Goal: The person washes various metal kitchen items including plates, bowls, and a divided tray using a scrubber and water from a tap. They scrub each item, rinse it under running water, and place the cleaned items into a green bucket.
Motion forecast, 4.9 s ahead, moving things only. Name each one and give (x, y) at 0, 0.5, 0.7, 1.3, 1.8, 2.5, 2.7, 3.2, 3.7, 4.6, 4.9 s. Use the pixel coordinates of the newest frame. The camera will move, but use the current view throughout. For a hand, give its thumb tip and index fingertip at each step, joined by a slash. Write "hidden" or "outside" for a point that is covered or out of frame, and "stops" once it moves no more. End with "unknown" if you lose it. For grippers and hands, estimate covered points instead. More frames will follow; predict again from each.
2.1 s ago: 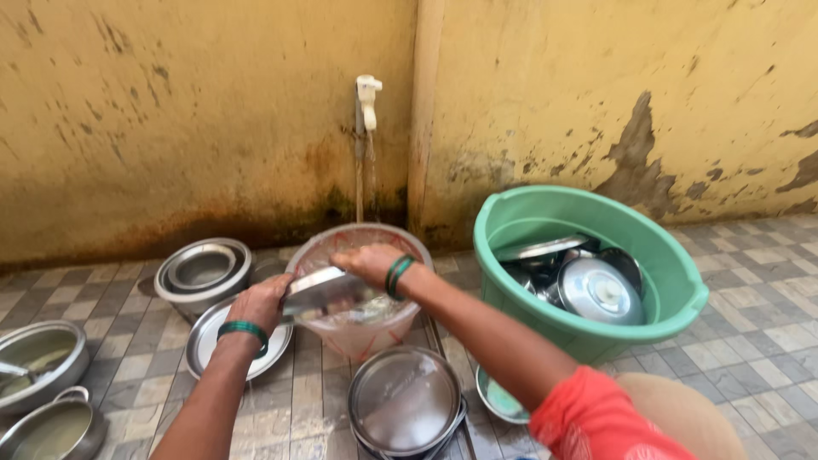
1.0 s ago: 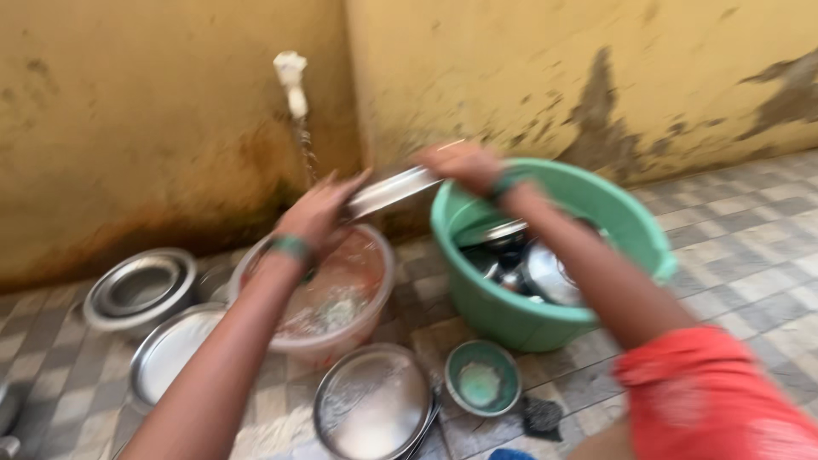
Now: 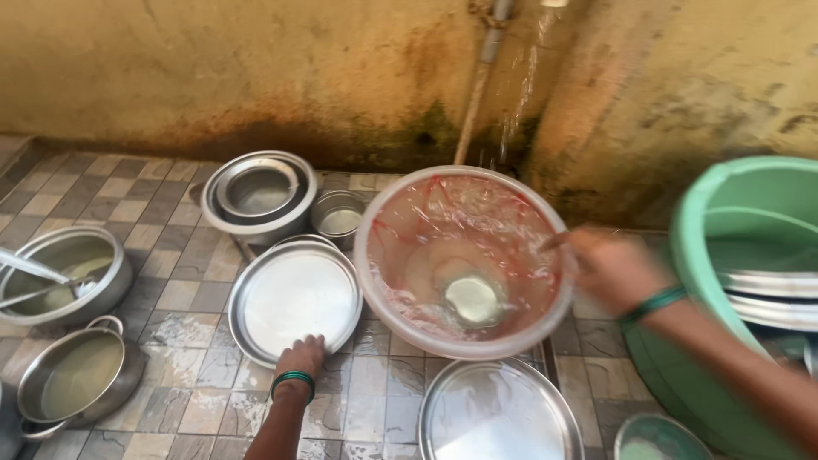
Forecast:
round steel plate: (295, 303) (284, 314) (259, 280) (284, 237) (240, 274) (262, 169) (418, 215) (454, 236) (471, 253) (455, 321) (463, 327)
left hand: (311, 356)/(317, 346) (275, 364)/(279, 364) (232, 313)/(232, 314) (242, 160)/(248, 182) (265, 326)/(312, 302) (215, 156)/(219, 157) (415, 195)/(415, 192) (484, 289)/(490, 280) (468, 245)/(480, 231) (379, 323)/(367, 297) (378, 318)/(378, 306)
right hand: (573, 259)/(563, 252) (332, 285)/(325, 283) (421, 261)/(415, 250) (324, 168)/(323, 165) (347, 227)/(338, 231) (524, 294)/(526, 282) (527, 290)/(534, 280) (524, 300)/(537, 281) (512, 307)/(555, 278) (463, 402)/(455, 390) (410, 352)/(401, 309)

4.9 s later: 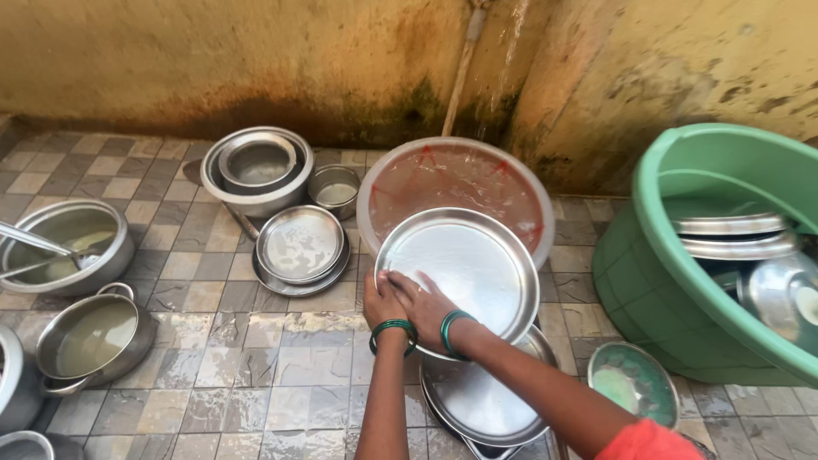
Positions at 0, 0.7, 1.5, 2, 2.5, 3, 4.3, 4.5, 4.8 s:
round steel plate: (458, 281) (461, 290) (451, 281) (457, 282) (457, 280) (456, 285) (459, 279) (465, 282) (457, 262)
left hand: (382, 277)/(380, 269) (387, 267)/(384, 249) (388, 259)/(385, 238) (391, 257)/(388, 236) (393, 260)/(386, 237) (392, 258)/(391, 237) (394, 255)/(390, 235) (398, 255)/(396, 233) (390, 263)/(376, 237)
right hand: (413, 303)/(403, 268) (421, 272)/(429, 250) (464, 291)/(462, 258) (464, 374)/(440, 342) (466, 373)/(440, 335) (504, 303)/(510, 268) (440, 361)/(445, 350) (422, 351)/(423, 341) (423, 331)/(424, 325)

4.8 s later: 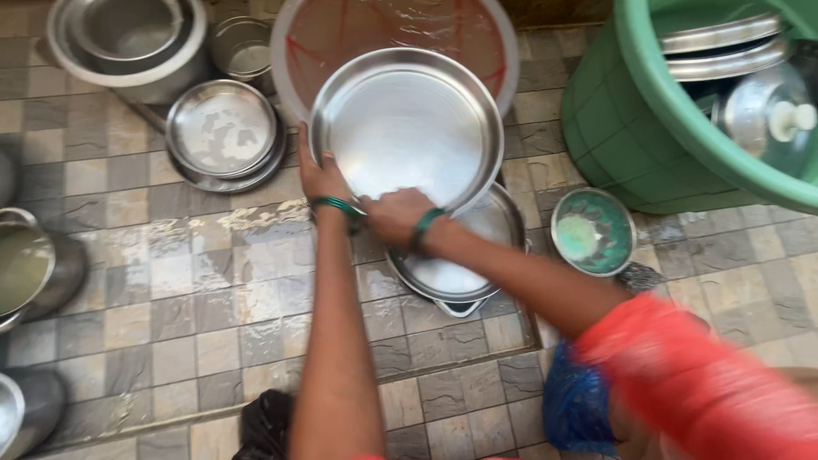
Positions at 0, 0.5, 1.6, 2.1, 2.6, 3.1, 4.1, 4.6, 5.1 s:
round steel plate: (405, 135) (414, 139) (403, 154) (398, 165) (390, 166) (399, 173) (407, 165) (402, 168) (403, 176)
left hand: (323, 148)/(297, 116) (329, 150)/(310, 121) (308, 154)/(305, 141) (300, 145)/(301, 148) (301, 149)/(305, 147) (310, 161)/(301, 154) (309, 146)/(318, 150) (312, 148)/(321, 151) (306, 148)/(314, 158)
right hand: (374, 221)/(376, 214) (366, 220)/(372, 208) (366, 246)/(352, 203) (347, 158)/(362, 115) (428, 156)/(423, 121) (347, 104)/(355, 93) (326, 167)/(327, 109) (399, 136)/(407, 90) (433, 234)/(423, 198)

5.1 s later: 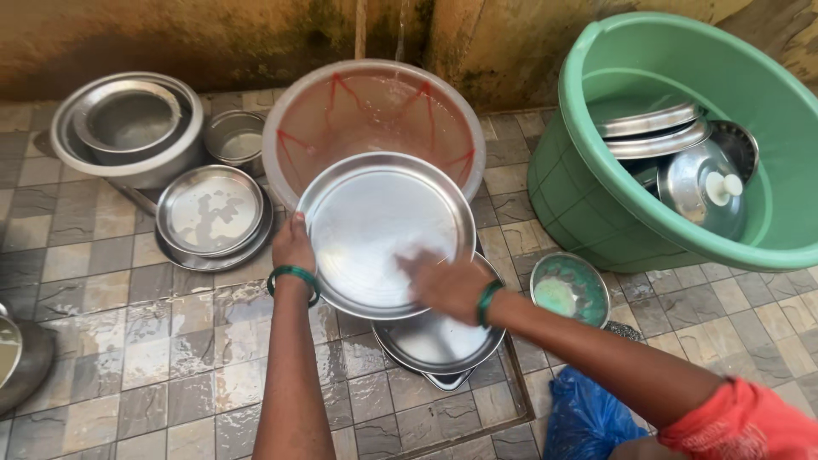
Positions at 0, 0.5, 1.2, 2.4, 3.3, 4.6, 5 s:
round steel plate: (385, 235) (413, 242) (385, 273) (409, 223) (416, 174) (426, 122) (427, 209)
left hand: (292, 215)/(300, 222) (447, 188)/(402, 130) (287, 215)/(328, 235) (386, 219)/(380, 261) (429, 250)/(411, 251) (421, 261)/(391, 233) (440, 287)/(422, 280)
right hand: (414, 290)/(403, 256) (429, 252)/(417, 234) (385, 168)/(397, 142) (394, 102)/(400, 78) (433, 57)/(405, 79) (453, 102)/(509, 2) (399, 77)/(384, 87)

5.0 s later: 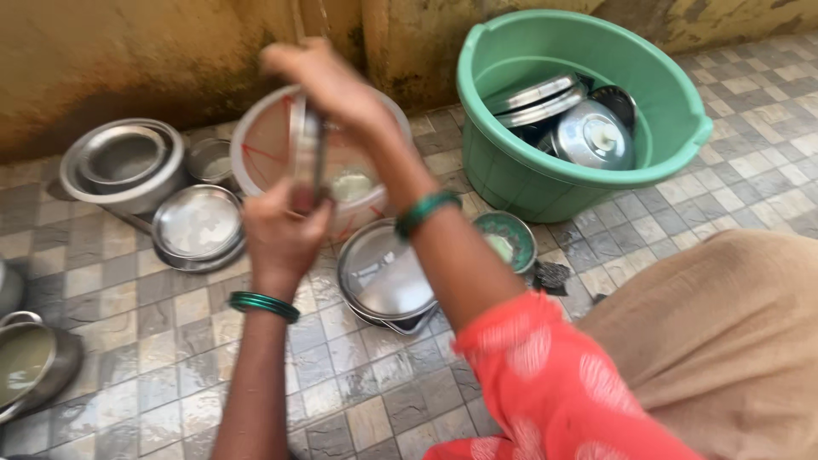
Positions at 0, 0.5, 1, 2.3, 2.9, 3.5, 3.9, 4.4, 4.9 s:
round steel plate: (307, 147) (327, 153) (269, 104) (290, 165) (278, 179) (310, 167) (328, 159) (353, 169) (331, 156)
left hand: (328, 200)/(316, 197) (346, 216)/(338, 204) (292, 122)/(278, 115) (301, 158)/(298, 150) (288, 167)/(277, 158) (265, 138)/(260, 130) (279, 171)/(277, 181) (281, 160)/(277, 182) (263, 145)/(268, 155)
right hand: (279, 66)/(283, 79) (328, 68)/(328, 85) (242, 43)/(290, 29) (259, 109)/(278, 117) (260, 67)/(290, 104) (336, 129)/(347, 153) (349, 150)/(341, 136) (303, 167)/(309, 149) (333, 192)/(339, 180)

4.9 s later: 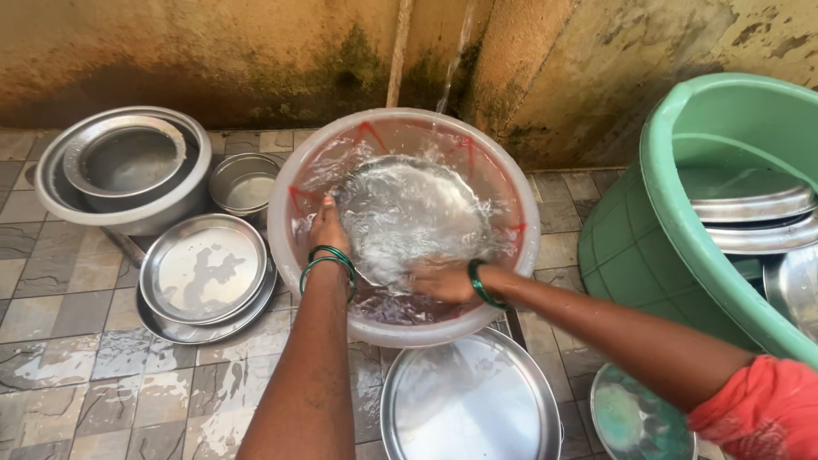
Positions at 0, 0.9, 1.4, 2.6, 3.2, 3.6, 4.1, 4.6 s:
round steel plate: (412, 224) (422, 221) (409, 216) (405, 215) (393, 231) (397, 215) (398, 213) (411, 233)
left hand: (328, 197)/(329, 205) (334, 200)/(343, 197) (332, 193)/(328, 194) (326, 203)/(343, 201) (322, 238)/(310, 226) (330, 233)/(318, 230) (333, 227)/(323, 236) (334, 212)/(332, 234)
right hand: (409, 286)/(416, 260) (339, 240)/(336, 206) (353, 272)/(348, 254) (347, 264)/(345, 255) (480, 207)/(478, 207) (467, 213)/(471, 215) (472, 203)/(476, 199) (400, 223)/(409, 199)

